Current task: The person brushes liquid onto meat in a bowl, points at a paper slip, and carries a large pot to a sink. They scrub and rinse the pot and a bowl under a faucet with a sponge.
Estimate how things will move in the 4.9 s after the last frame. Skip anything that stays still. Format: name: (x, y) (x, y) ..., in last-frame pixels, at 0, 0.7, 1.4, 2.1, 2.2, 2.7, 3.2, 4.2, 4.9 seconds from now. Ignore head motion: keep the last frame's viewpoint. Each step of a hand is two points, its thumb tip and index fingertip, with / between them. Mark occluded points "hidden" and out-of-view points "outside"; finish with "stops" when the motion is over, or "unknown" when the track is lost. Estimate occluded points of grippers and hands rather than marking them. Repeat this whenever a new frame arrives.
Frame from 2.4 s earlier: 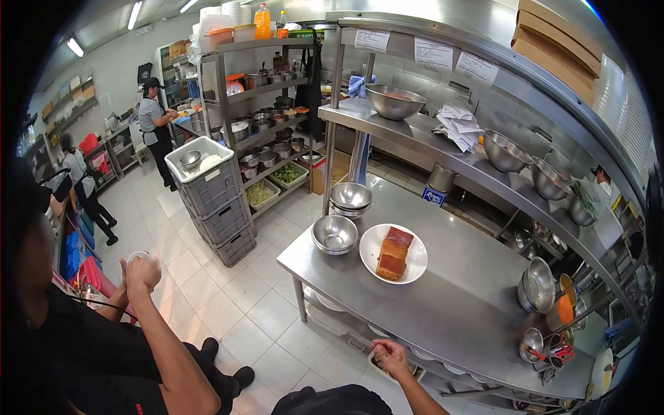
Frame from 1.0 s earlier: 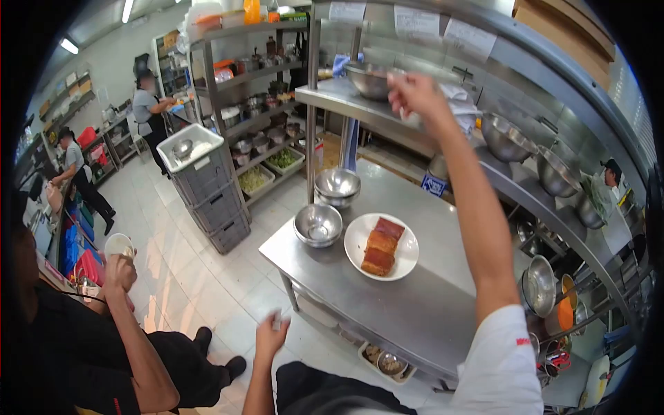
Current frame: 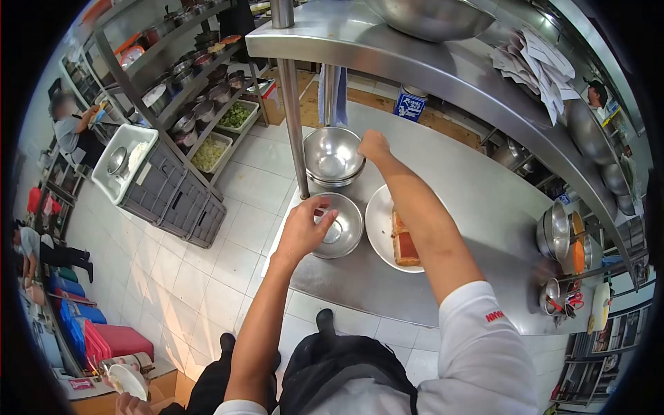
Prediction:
steel mixing bowl: (334, 154) (489, 224) (502, 269) (492, 281) (490, 280) (491, 265) (491, 265) (506, 290) (526, 294)
dark red piece of pork belly: (413, 200) (413, 200) (413, 200) (416, 201) (415, 204) (421, 213) (476, 225) (500, 290) (532, 298)
red-handled basting brush: (553, 303) (553, 303) (553, 303) (553, 303) (553, 303) (553, 303) (553, 303) (557, 296) (541, 312)
left hand: (334, 212)/(328, 201) (402, 199)/(401, 182) (415, 232)/(413, 212) (412, 212)/(405, 185) (412, 215)/(406, 187) (414, 225)/(410, 197) (483, 236)/(469, 224) (493, 289)/(490, 274) (525, 303)/(524, 295)
right hand: (362, 147)/(367, 143) (512, 235)/(508, 240) (517, 281)/(512, 283) (503, 299)/(497, 299) (500, 298)/(495, 298) (488, 289)/(481, 292) (470, 331)/(464, 332) (560, 305)/(560, 305) (547, 321)/(546, 319)

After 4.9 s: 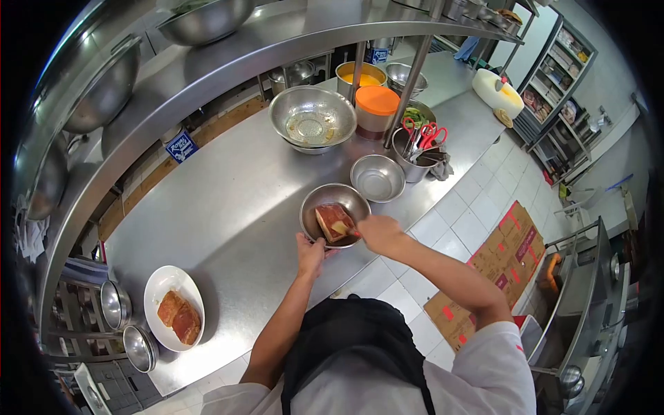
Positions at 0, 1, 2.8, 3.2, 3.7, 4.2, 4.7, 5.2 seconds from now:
steel mixing bowl: (335, 215) (333, 242) (453, 89) stops
dark red piece of pork belly: (333, 221) (346, 238) hidden hidden hidden hidden hidden hidden
red-handled basting brush: (350, 229) (381, 181) (387, 193) stops
left hand: (324, 239)/(315, 232) (322, 262)/(313, 249) (358, 377)/(356, 376) (335, 408)/(338, 405) outside unknown
right hand: (367, 233)/(367, 229) (391, 201)/(386, 186) (415, 256)/(414, 257) (358, 324)/(355, 314) (244, 370)/(259, 369) (223, 352)/(237, 358) (211, 358)/(223, 366) (207, 357)/(219, 365)

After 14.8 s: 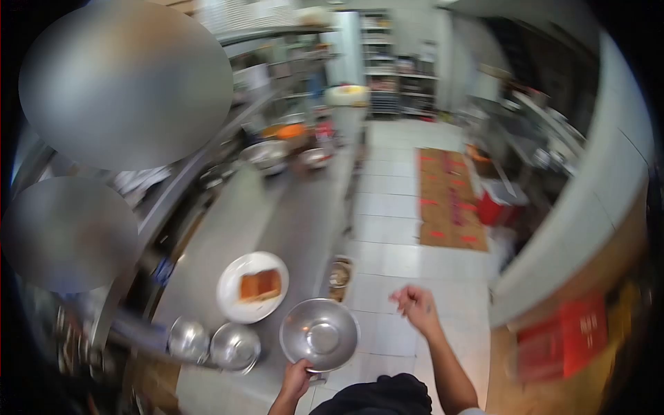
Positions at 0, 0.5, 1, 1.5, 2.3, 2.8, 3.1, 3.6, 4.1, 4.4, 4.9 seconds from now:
steel mixing bowl: (320, 335) (267, 390) (259, 401) (260, 403) (259, 395) stops
left hand: (307, 364)/(306, 352) outside/(267, 406) outside outside outside/(259, 410) stops
right hand: (393, 295)/(391, 299) (153, 155)/(135, 129) (137, 155)/(122, 130) (144, 156)/(128, 133) (323, 292)/(320, 291) (330, 317)/(328, 316) (329, 322)/(326, 321) (328, 325)/(325, 324) (319, 325)/(317, 324) (317, 325)/(313, 323) (310, 326)/(307, 325)

